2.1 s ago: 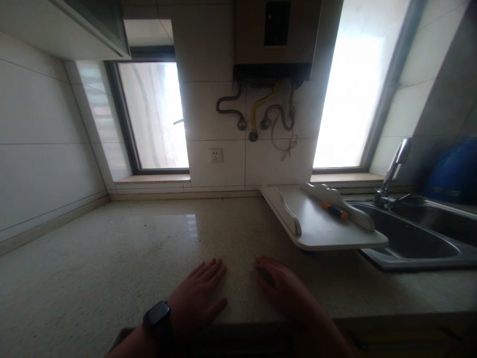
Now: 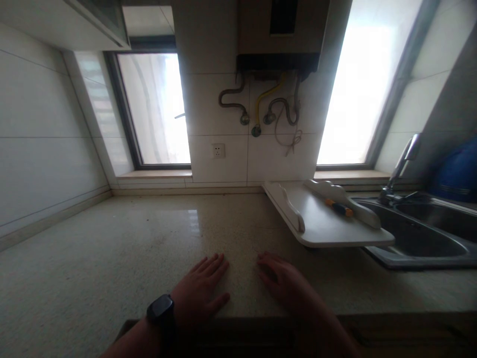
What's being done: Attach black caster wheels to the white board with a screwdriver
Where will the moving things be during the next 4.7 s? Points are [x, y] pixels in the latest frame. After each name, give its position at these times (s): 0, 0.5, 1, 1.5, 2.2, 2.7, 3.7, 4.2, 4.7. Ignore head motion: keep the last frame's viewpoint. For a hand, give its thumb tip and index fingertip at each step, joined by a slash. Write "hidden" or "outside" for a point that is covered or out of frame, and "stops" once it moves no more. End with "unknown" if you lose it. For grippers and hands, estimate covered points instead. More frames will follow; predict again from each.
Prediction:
left hand: [230, 295]/[230, 261] [230, 295]/[230, 261] [230, 294]/[230, 261] [229, 295]/[230, 261] [229, 297]/[230, 262] [231, 300]/[243, 288] [244, 323]/[254, 316] [241, 325]/[254, 312] [241, 326]/[255, 310]

